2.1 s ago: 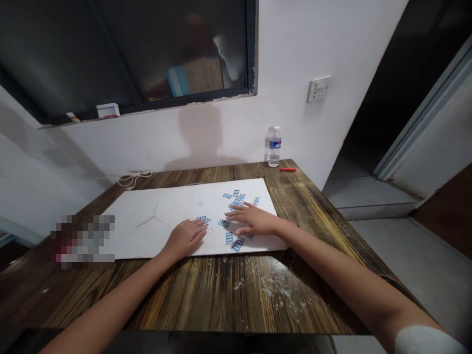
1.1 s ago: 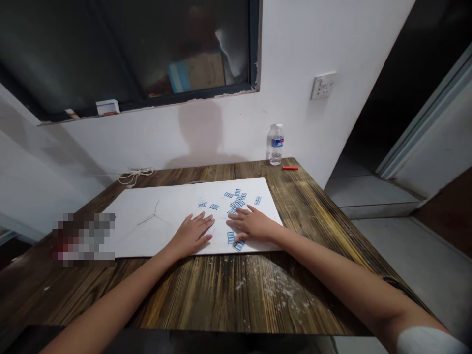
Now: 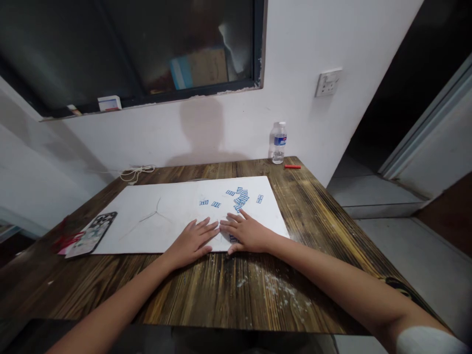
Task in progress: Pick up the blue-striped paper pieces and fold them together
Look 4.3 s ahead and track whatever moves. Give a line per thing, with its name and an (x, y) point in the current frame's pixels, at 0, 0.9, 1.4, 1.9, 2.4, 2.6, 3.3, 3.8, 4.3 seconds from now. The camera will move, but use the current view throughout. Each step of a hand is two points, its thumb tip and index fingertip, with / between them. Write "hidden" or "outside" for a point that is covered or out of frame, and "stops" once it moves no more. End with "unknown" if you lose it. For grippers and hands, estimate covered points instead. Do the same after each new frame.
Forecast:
blue-striped paper piece: hidden hidden (240, 243) (240, 237) (254, 229) stops
blue-striped paper piece: hidden hidden (233, 237) (233, 235) (242, 236) (243, 235) (239, 235) stops
left hand: (213, 248)/(221, 229) (208, 230)/(212, 216) (216, 251)/(225, 232) (221, 250)/(227, 232) (225, 248)/(230, 232) (237, 259)/(244, 239) (241, 221)/(243, 211) (243, 214)/(244, 204) (239, 211)/(238, 206)
right hand: (227, 256)/(219, 227) (229, 256)/(218, 230) (232, 235)/(229, 226) (241, 237)/(236, 222) (252, 233)/(247, 217) (257, 233)/(251, 217) (247, 219)/(241, 207) (245, 217)/(241, 203) (247, 210)/(248, 207)

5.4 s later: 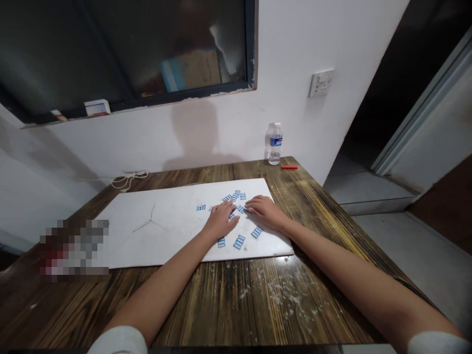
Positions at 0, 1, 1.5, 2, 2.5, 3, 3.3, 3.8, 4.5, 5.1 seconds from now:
blue-striped paper piece: (256, 233) (256, 233) (256, 233) (256, 233) (256, 233) (254, 229) (247, 212) (249, 192) hidden hidden
left hand: (238, 217)/(238, 207) (237, 216)/(241, 215) (237, 211)/(236, 215) (233, 209)/(233, 209) (236, 212)/(234, 214) (235, 210)/(232, 214) (233, 209)/(232, 212) (231, 210)/(230, 210) (237, 214)/(235, 216) (239, 216)/(235, 216)
right hand: (248, 209)/(244, 210) (253, 210)/(254, 212) (244, 220)/(241, 220) (253, 232)/(250, 225) (260, 236)/(257, 230) (257, 230)/(255, 226) (247, 212)/(250, 212) (251, 192)/(252, 194) (241, 211)/(244, 213) (240, 212)/(243, 214)

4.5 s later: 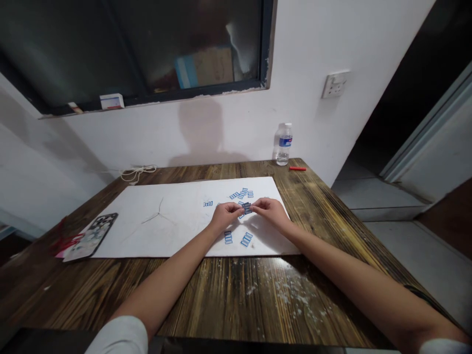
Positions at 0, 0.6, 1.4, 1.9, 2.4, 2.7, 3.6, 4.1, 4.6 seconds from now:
blue-striped paper stack: (246, 207) (246, 207) (239, 201) (239, 202) (238, 202) (239, 201) (239, 201) (241, 203) (246, 208)
blue-striped paper piece: (246, 239) (246, 239) (246, 239) (247, 239) (247, 239) (247, 240) (247, 240) (243, 213) hidden
left hand: (245, 211)/(243, 212) (247, 213)/(243, 213) (240, 204)/(236, 205) (239, 204)/(236, 205) (240, 204)/(236, 205) (240, 204)/(237, 204) (241, 204)/(237, 205) (242, 207)/(238, 209) (247, 213)/(242, 214)
right hand: (249, 208)/(252, 210) (249, 209)/(251, 211) (249, 245)/(242, 237) (250, 247)/(246, 239) (250, 246)/(246, 239) (250, 246)/(246, 239) (248, 243)/(248, 240) (247, 214)/(247, 217) (250, 209)/(252, 213)

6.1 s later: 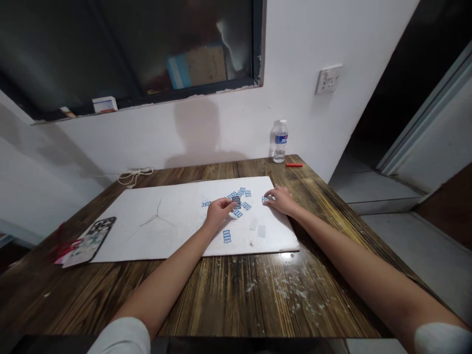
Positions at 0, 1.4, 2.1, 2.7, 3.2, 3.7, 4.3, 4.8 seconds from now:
blue-striped paper stack: (235, 202) (236, 203) (243, 210) (251, 200) (252, 202) (251, 204) (246, 212) (248, 208)
blue-striped paper piece: (265, 199) (255, 200) hidden hidden hidden hidden hidden hidden
left hand: (238, 203)/(234, 205) (240, 205)/(235, 207) (244, 213)/(240, 216) (238, 211)/(236, 206) (239, 215)/(237, 208) (242, 211)/(240, 208) (246, 211)/(240, 213) (242, 220)/(239, 220)
right hand: (264, 202)/(265, 197) (253, 202)/(252, 198) (243, 211)/(248, 213) (251, 201)/(254, 204) (251, 203)/(254, 206) (251, 205)/(254, 208) (245, 215)/(246, 216) (249, 208)/(252, 210)

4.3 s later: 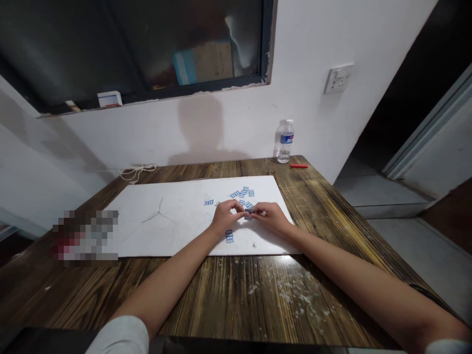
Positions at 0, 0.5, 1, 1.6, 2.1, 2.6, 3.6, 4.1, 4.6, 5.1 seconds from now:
blue-striped paper stack: (249, 211) (252, 208) (252, 208) (252, 208) (249, 214) (249, 215) (258, 200) stops
left hand: (249, 211)/(243, 213) (245, 220)/(242, 220) (229, 242)/(226, 232) (231, 231)/(233, 232) (247, 220)/(243, 220) (247, 216)/(241, 220) (245, 223)/(247, 209) (237, 212)/(239, 204) (236, 213)/(237, 208) (236, 207)/(233, 208)
right hand: (248, 215)/(249, 215) (253, 208)/(256, 210) (252, 208)/(254, 210) (252, 209)/(253, 211) (249, 217)/(250, 218) (249, 219)/(248, 220) (257, 201)/(261, 204) (256, 202)/(260, 204) stops

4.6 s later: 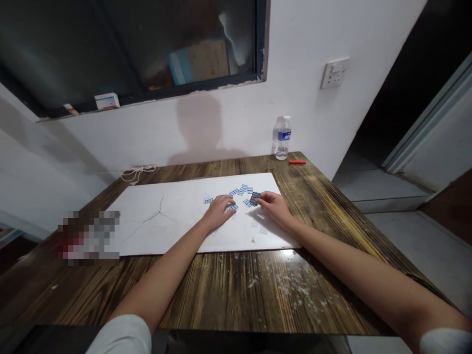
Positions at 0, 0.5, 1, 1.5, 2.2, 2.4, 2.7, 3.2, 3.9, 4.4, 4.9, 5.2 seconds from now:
blue-striped paper stack: (255, 198) (254, 200) (247, 210) (256, 198) (259, 195) (255, 198) (249, 206) (247, 211) (243, 203) (237, 198) stops
left hand: (235, 210)/(236, 205) (235, 204)/(232, 205) (242, 210)/(240, 211) (245, 212)/(246, 208) (255, 227)/(257, 227) (250, 218)/(254, 218) (245, 210)/(246, 211) (246, 211)/(246, 208) (245, 207)/(240, 207) (239, 202)/(235, 203) stops
right hand: (254, 199)/(257, 202) (252, 201)/(256, 204) (247, 212)/(249, 213) (253, 200)/(256, 202) (256, 196)/(260, 200) (253, 200)/(257, 203) (248, 211)/(250, 212) (247, 215)/(248, 217) (250, 208)/(249, 205) (268, 228)/(260, 226) stops

